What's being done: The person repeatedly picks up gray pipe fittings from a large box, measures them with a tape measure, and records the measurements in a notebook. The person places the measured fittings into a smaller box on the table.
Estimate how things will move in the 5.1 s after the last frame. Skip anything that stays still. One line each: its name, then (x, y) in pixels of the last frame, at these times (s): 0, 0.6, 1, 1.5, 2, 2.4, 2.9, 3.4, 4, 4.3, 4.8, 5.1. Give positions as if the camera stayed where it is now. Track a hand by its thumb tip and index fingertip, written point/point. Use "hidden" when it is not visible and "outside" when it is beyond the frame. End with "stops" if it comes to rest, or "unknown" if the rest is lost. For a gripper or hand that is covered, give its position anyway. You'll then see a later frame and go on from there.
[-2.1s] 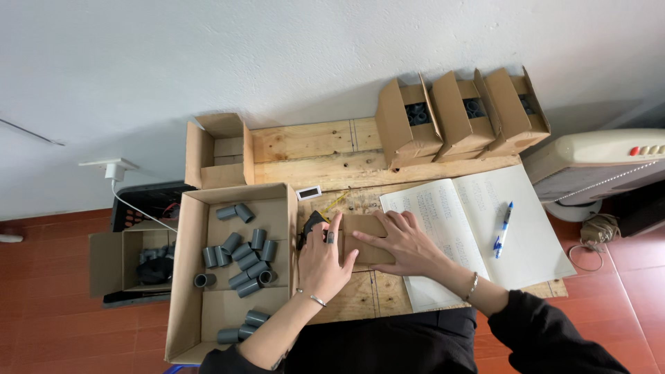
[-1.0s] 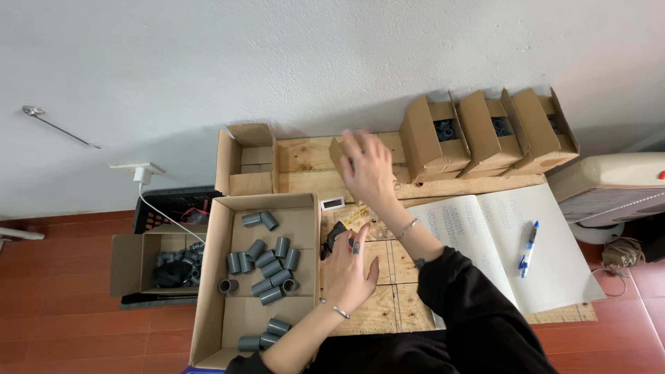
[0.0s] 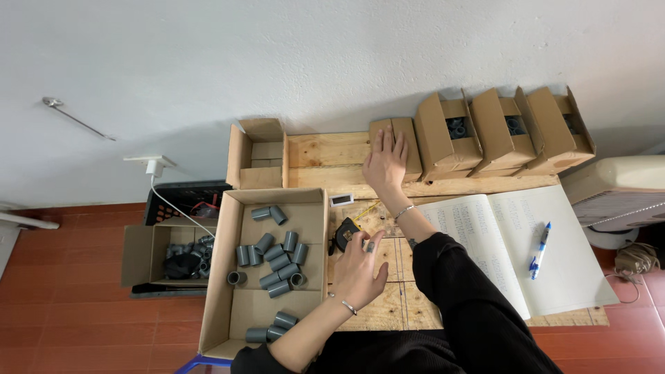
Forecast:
open cardboard box: (259, 156) (254, 157) (279, 125) (426, 243) (424, 254) (424, 255) (422, 254) stops
black and yellow tape measure: (346, 233) (346, 233) (346, 233) (346, 233) (346, 233) (346, 233) (346, 233) (346, 233) (356, 241) (351, 241) (390, 283) (390, 283)
gray pipe fitting: (290, 241) (290, 241) (290, 241) (290, 241) (290, 241) (290, 241) (290, 241) (292, 234) (410, 227) (421, 229) (430, 230) (428, 230)
left hand: (385, 264)/(383, 232) (373, 266)/(372, 255) (382, 264)/(383, 247) (421, 306)/(422, 297) (402, 277)/(396, 273) (400, 300)/(387, 267) (365, 254)/(365, 246) (296, 239)/(292, 235) (368, 236)/(366, 222) (353, 245)/(359, 224) (409, 307)/(406, 258) (407, 301)/(407, 253)
right hand: (370, 153)/(381, 129) (288, 167)/(286, 168) (321, 118)/(323, 120) (443, 207)/(435, 198) (425, 259)/(433, 261) (463, 264)/(460, 228) (456, 259)/(452, 231) (429, 261)/(419, 248) (405, 238)/(406, 218) (418, 239)/(422, 223) (428, 238)/(430, 221) (428, 234)/(430, 219)

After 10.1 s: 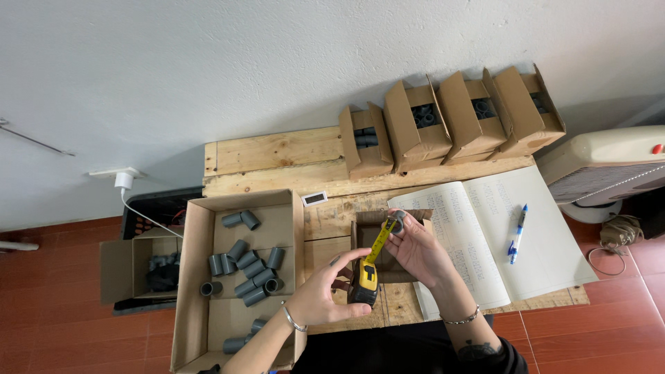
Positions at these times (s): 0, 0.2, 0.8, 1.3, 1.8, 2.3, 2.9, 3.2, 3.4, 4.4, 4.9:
black and yellow tape measure: (364, 284) (364, 284) (364, 282) (366, 283) (367, 283) (367, 283) (335, 250) (335, 257) (337, 257) (331, 254) (328, 251)
gray pipe fitting: (396, 221) (396, 221) (400, 218) (397, 221) (398, 222) (397, 223) (384, 225) (380, 228) (375, 237) (366, 271) (366, 271)
left hand: (369, 310)/(373, 252) (370, 310)/(373, 252) (370, 307)/(369, 248) (372, 307)/(371, 249) (373, 308)/(372, 248) (373, 307)/(372, 248) (349, 268)/(335, 222) (343, 275)/(335, 244) (345, 271)/(334, 242) (374, 294)/(363, 237) (372, 287)/(358, 231)
right hand: (404, 219)/(390, 213) (405, 220)/(389, 212) (400, 224)/(395, 211) (391, 230)/(398, 214) (390, 231)/(399, 217) (390, 231)/(398, 217) (389, 230)/(384, 215) (383, 233)/(381, 214) (381, 243)/(378, 227) (463, 222)/(458, 208) (538, 218)/(521, 207)

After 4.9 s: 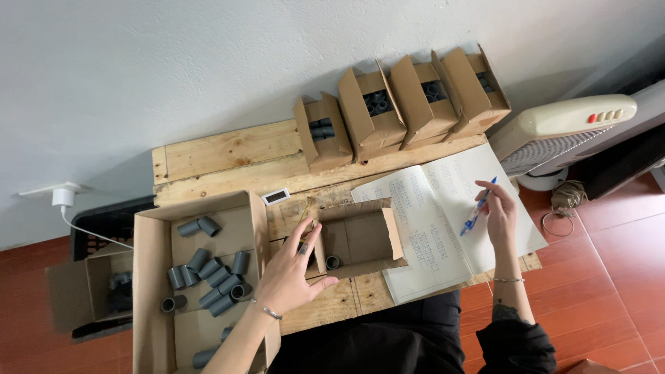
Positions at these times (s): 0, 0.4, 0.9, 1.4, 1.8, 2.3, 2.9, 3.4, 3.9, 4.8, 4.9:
black and yellow tape measure: (289, 244) (289, 244) (289, 244) (289, 244) (289, 244) (289, 244) (289, 244) (289, 244) (302, 256) (323, 275) (321, 275)
blue and white pen: (478, 207) (501, 189) (464, 189) (479, 201) (469, 209) (474, 211) stops
gray pipe fitting: (240, 263) (240, 263) (240, 263) (240, 263) (240, 263) (242, 267) (244, 271) (299, 254) (339, 221) (353, 212) (353, 212)
left hand: (338, 280)/(319, 225) (338, 279)/(317, 225) (337, 280)/(318, 223) (337, 280)/(317, 225) (337, 279)/(318, 225) (246, 253)/(245, 236) (246, 269)/(242, 263) (300, 260)/(291, 259) (310, 272)/(303, 235) (327, 306)/(326, 238) (327, 307)/(327, 239)
right hand: (491, 192)/(475, 184) (473, 186)/(468, 183) (444, 188)/(442, 186) (466, 190)/(463, 183) (488, 203)/(471, 188) (473, 194)/(455, 187) (384, 212)/(368, 214) (306, 262)/(299, 240) (333, 233)/(338, 210) (349, 219)/(355, 201) (351, 220)/(355, 201)

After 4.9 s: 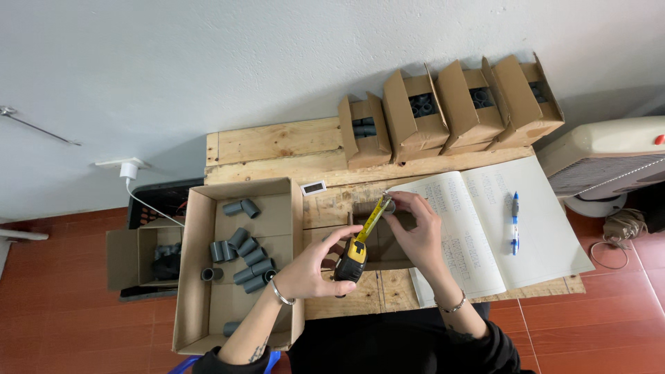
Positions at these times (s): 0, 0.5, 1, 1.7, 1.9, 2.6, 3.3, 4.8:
right hand: (385, 213)/(391, 195) (385, 212)/(389, 194) (384, 211)/(389, 195) (376, 214)/(384, 195) (380, 212)/(385, 194) (380, 213)/(384, 195) (384, 211)/(388, 188) (398, 203)/(381, 197)

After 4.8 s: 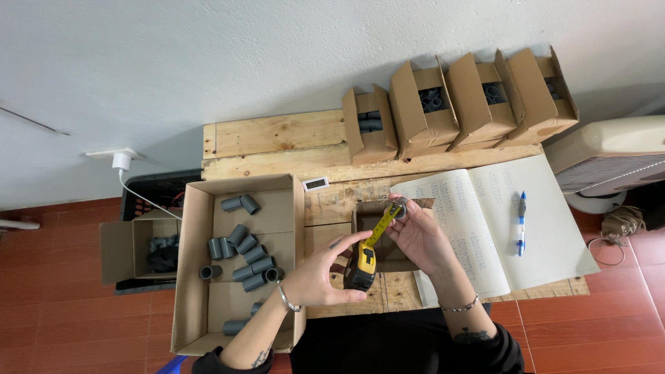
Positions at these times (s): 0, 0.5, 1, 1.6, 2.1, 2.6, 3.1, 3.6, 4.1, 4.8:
black and yellow tape measure: (362, 268) (362, 268) (364, 268) (367, 269) (367, 269) (367, 268) (365, 265) (330, 225) (333, 228) (326, 222)
gray pipe fitting: (398, 209) (398, 209) (407, 202) (401, 205) (402, 206) (401, 206) (404, 200) (397, 211) (379, 226) (365, 245)
left hand: (364, 296)/(371, 234) (364, 297)/(371, 233) (367, 296)/(370, 231) (372, 297)/(374, 230) (373, 296)/(374, 230) (372, 295)/(373, 230) (371, 294)/(370, 226) (338, 245)/(332, 210) (340, 245)/(339, 203) (363, 268)/(361, 222)
right hand: (409, 204)/(390, 197) (409, 206)/(390, 197) (412, 205)/(405, 188) (392, 214)/(403, 198) (393, 215)/(405, 198) (393, 215)/(404, 198) (400, 209)/(408, 194) (406, 210)/(399, 192) (379, 234)/(375, 217) (411, 224)/(403, 210)

